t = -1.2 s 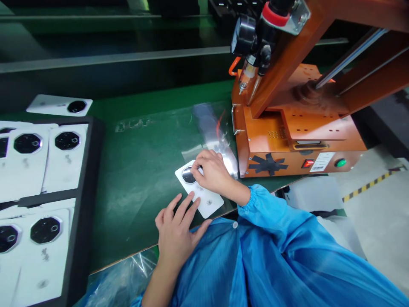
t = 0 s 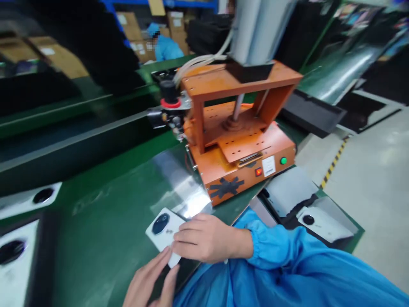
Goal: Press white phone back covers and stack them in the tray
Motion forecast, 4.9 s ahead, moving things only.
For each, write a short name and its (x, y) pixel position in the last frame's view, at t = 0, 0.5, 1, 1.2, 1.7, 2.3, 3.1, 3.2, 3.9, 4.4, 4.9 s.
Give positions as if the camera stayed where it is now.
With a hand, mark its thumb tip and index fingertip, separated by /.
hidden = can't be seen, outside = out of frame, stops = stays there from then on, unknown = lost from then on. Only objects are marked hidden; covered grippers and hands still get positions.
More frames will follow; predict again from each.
white phone back cover: (170, 236) (280, 198) (303, 190) (301, 189) (309, 188) (306, 186) (290, 170) (282, 157) (243, 148) (246, 151) (246, 151)
white phone back cover: hidden hidden hidden hidden hidden hidden (275, 148) (281, 149) (280, 222) (278, 199) (301, 228)
left hand: (168, 272)/(170, 252) (223, 176)/(223, 178) (232, 170)/(228, 174) (233, 169)/(228, 173) (233, 169)/(228, 173) (233, 168)/(228, 173) (250, 143)/(240, 147) (248, 153)/(241, 157) (230, 237)/(233, 243) (229, 215)/(229, 216) unknown
right hand: (186, 245)/(180, 246) (298, 214)/(300, 210) (314, 205)/(316, 201) (316, 205)/(314, 201) (320, 205)/(318, 199) (316, 202)/(314, 197) (302, 186)/(294, 181) (290, 170)/(281, 166) (246, 156)/(240, 152) (300, 174)/(291, 164) (274, 242)/(261, 223)

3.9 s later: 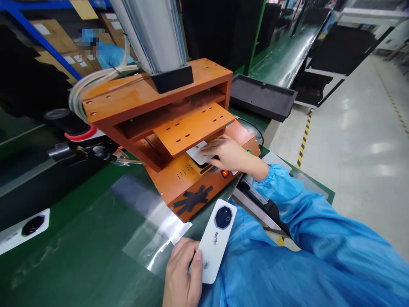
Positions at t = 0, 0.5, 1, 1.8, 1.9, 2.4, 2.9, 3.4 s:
white phone back cover: (216, 240) (215, 210) (240, 233) (288, 197) (278, 199) (287, 200) stops
clear plastic film sheet: (152, 246) (152, 246) (152, 246) (152, 246) (152, 246) (108, 240) (114, 259) (120, 264)
left hand: (200, 253)/(206, 257) (200, 226)/(201, 227) unknown
right hand: (206, 161)/(199, 157) (263, 163)/(254, 155) (248, 240)/(237, 222) (284, 194)/(285, 190) (269, 200)/(267, 194) (112, 272)/(116, 268) (106, 249)/(98, 247) (103, 257)/(100, 256)

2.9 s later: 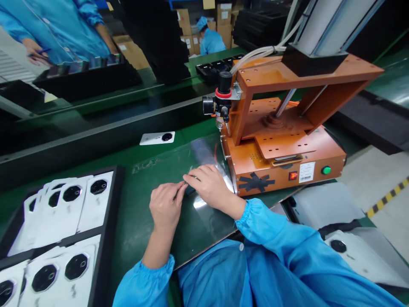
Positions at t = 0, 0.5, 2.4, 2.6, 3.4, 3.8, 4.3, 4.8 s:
white phone back cover: (157, 138) (157, 138) (157, 138) (157, 138) (175, 131) (189, 183) (197, 211) (193, 210)
clear plastic film sheet: (195, 192) (199, 197) (222, 191) stops
left hand: (186, 186)/(185, 185) (181, 190)/(183, 191) (170, 262)/(176, 256) (174, 143)/(174, 138) (175, 128)/(170, 125) (180, 178)/(172, 167) (204, 240)/(198, 220) (205, 235)/(201, 220)
right hand: (189, 183)/(184, 178) (190, 186)/(186, 185) (208, 211)/(208, 215) (219, 230)/(215, 230) (217, 225)/(215, 228) (222, 228)/(221, 225) (201, 193)/(201, 195) (190, 196)/(190, 199)

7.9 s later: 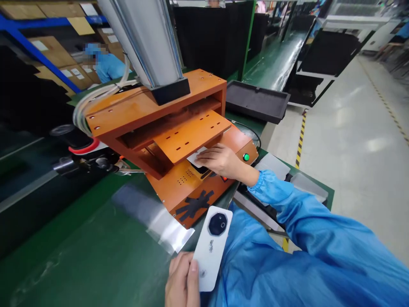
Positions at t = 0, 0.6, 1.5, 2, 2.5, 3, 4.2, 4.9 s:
white phone back cover: hidden (225, 222) (257, 226) (298, 203) (282, 200) (271, 214) stops
clear plastic film sheet: (169, 233) hidden hidden hidden (166, 230) (141, 263) (107, 289) (77, 304)
right hand: (202, 165)/(193, 165) (239, 160)/(234, 151) (245, 248)/(236, 231) (305, 210)/(304, 210) (279, 201)/(275, 196) (186, 271)/(180, 273) (184, 267)/(177, 276) (169, 263)/(173, 265)

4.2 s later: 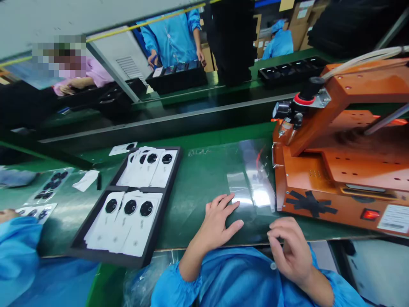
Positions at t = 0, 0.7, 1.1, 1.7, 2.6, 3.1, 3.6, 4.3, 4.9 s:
white phone back cover: (142, 223) (142, 222) (207, 220) (238, 221) (237, 215) (237, 214) (241, 213) outside outside
left hand: (242, 222)/(242, 204) (144, 219)/(129, 221) (198, 214)/(190, 200) (235, 249)/(235, 231) (245, 244)/(240, 226) (245, 243)/(240, 227) (241, 242)/(245, 227) (321, 191)/(315, 182) (323, 185)/(314, 178)
right hand: (272, 236)/(269, 236) (256, 219)/(257, 223) (248, 207)/(249, 212) (241, 194)/(241, 197) (234, 197)/(234, 201) (230, 200)/(233, 196) (256, 243)/(248, 234) outside outside

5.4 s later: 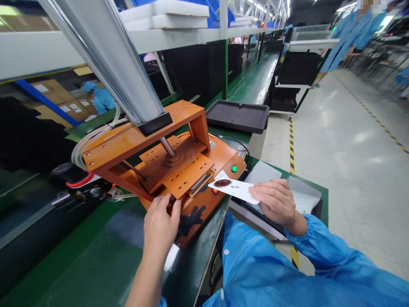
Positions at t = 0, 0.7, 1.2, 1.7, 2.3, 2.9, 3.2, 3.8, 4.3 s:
white phone back cover: hidden (194, 178) (198, 203) (209, 260) (208, 257) (207, 256) (207, 254) (208, 232) (225, 245)
white phone back cover: (236, 188) (238, 185) (209, 172) (189, 173) (188, 175) (188, 174) (190, 175) stops
left hand: (178, 199)/(176, 198) (182, 190)/(179, 196) (194, 212)/(194, 211) (195, 272)/(202, 273) (195, 270)/(202, 274) (194, 269)/(201, 275) (194, 270)/(200, 273) (199, 249)/(199, 243) (211, 258)/(214, 252)
right hand: (258, 195)/(251, 198) (260, 193)/(253, 193) (219, 180)/(208, 180) (195, 178)/(189, 179) (193, 181)/(193, 183) (193, 177)/(193, 181) unknown

